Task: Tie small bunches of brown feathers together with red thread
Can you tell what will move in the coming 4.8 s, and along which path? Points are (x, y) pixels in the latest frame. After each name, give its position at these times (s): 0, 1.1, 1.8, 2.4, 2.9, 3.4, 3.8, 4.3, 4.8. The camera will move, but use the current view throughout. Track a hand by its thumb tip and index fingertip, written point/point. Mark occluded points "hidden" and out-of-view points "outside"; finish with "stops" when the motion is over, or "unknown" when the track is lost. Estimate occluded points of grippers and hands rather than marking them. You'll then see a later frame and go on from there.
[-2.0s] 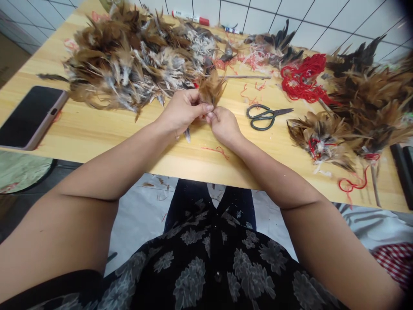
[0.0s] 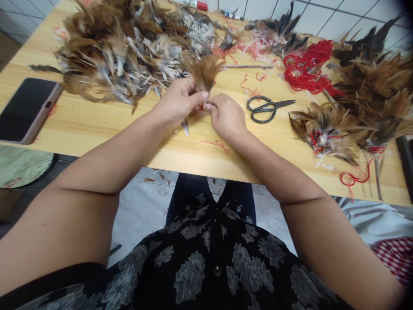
small bunch of brown feathers: (206, 76) (192, 73) (191, 68) (189, 65) (198, 75) (226, 60) (220, 69) (206, 81) (218, 66)
right hand: (203, 104)/(204, 109) (183, 95)/(203, 107) (180, 97)/(205, 107) (187, 96)/(202, 102) (183, 98)/(200, 111) (214, 84)/(220, 101) (213, 91)/(214, 106) (207, 104)/(208, 115) (210, 95)/(215, 105)

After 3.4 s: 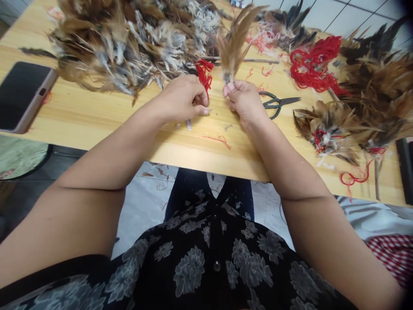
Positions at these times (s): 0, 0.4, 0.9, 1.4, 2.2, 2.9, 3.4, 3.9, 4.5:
small bunch of brown feathers: (232, 52) (226, 61) (211, 74) (224, 58) (218, 63) (213, 67) (210, 70) (228, 59) (211, 68)
single feather with pale grey base: (188, 124) (188, 124) (188, 124) (188, 124) (200, 98) (207, 96) hidden hidden hidden
left hand: (206, 115)/(203, 103) (210, 100)/(204, 91) (212, 100)/(205, 101) (193, 83)/(197, 78) (193, 99)/(197, 98) (201, 99)/(204, 97) (202, 99)/(204, 95) (210, 78)/(198, 80) (227, 91)/(207, 94)
right hand: (219, 77)/(225, 95) (218, 85)/(218, 100) (211, 98)/(211, 110) (214, 88)/(219, 100) unknown

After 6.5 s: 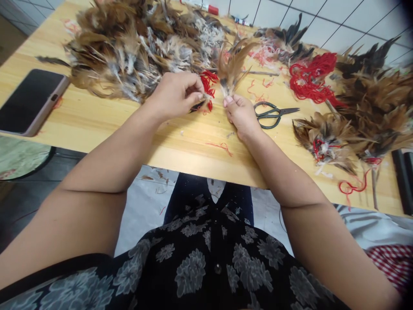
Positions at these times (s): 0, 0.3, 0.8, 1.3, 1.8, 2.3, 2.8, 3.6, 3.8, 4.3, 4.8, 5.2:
small bunch of brown feathers: (230, 69) (226, 72) (221, 79) (226, 75) (228, 75) (224, 77) (222, 74) (212, 84) (209, 79) (213, 78) (237, 67) (228, 79)
left hand: (207, 95)/(198, 94) (215, 97)/(208, 99) (215, 97)/(210, 105) (216, 94)/(212, 88) (227, 95)/(212, 101) (224, 101)/(209, 101) (231, 96)/(209, 97) (226, 103)/(208, 102) (224, 98)/(205, 100) (222, 104)/(209, 97) (215, 122)/(215, 122) (211, 106)/(207, 103)
right hand: (215, 89)/(222, 104) (211, 90)/(220, 108) (201, 97)/(215, 111) (206, 93)/(218, 107) (206, 84)/(221, 105) (202, 90)/(215, 107) (201, 92)/(218, 107) (204, 107)/(208, 116) (199, 103)/(212, 113) (201, 98)/(215, 110) (218, 89)/(228, 101) (213, 93)/(222, 107)

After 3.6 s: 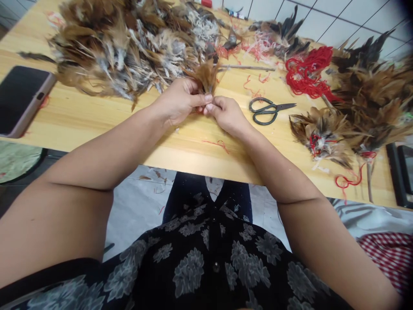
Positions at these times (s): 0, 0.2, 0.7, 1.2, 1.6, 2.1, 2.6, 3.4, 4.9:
small bunch of brown feathers: (206, 79) (204, 75) (208, 73) (232, 62) (224, 74) (217, 81) (229, 68) (199, 64) (195, 59)
left hand: (222, 100)/(203, 98) (220, 94)/(200, 97) (218, 100)/(204, 94) (212, 120)/(211, 119) (207, 103)/(202, 100) (213, 105)/(205, 104) (212, 88)/(201, 94) (218, 85)/(207, 92) (218, 82)/(206, 88)
right hand: (199, 104)/(204, 113) (195, 100)/(207, 110) (196, 94)/(211, 106) (213, 85)/(224, 97) (208, 89)/(218, 104) (209, 105)/(215, 111) (204, 84)/(220, 102) (197, 95)/(206, 105) (193, 92)/(210, 99)

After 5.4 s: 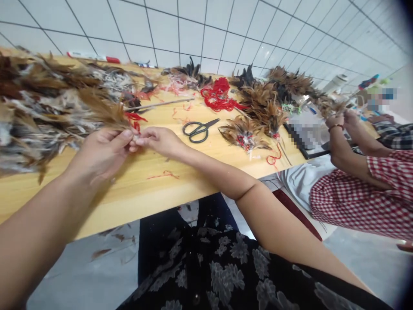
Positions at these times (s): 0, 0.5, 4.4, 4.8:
small bunch of brown feathers: (113, 116) (137, 109) hidden (138, 75)
left hand: (158, 143)/(137, 139) (170, 136)/(148, 136) (143, 112)/(135, 109) (141, 109)/(135, 107)
right hand: (124, 146)/(137, 144) (146, 140)/(151, 137) unknown

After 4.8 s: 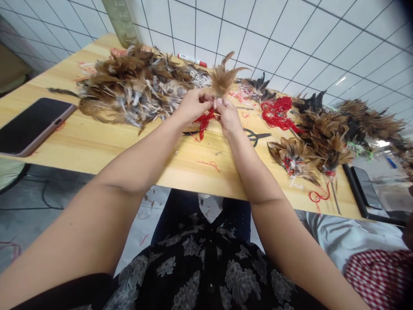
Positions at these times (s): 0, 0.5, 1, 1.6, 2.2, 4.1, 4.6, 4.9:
small bunch of brown feathers: (221, 81) (213, 92) (226, 87) (217, 84) (229, 87) hidden (195, 123) (199, 95)
strand of red thread: (209, 112) (195, 97) (188, 91) (201, 94) (217, 116) (218, 115) (209, 114) (219, 122)
left hand: (210, 106)/(209, 104) (196, 71)/(182, 79) (195, 65)/(182, 77) (201, 77)/(188, 79) (207, 107)/(202, 106) (212, 114)/(207, 114) (212, 106)/(206, 106) (216, 98)/(201, 100)
right hand: (211, 91)/(212, 103) (210, 106)/(212, 112) (218, 104)/(224, 110) (207, 103)/(213, 106) (220, 101)/(224, 111) unknown

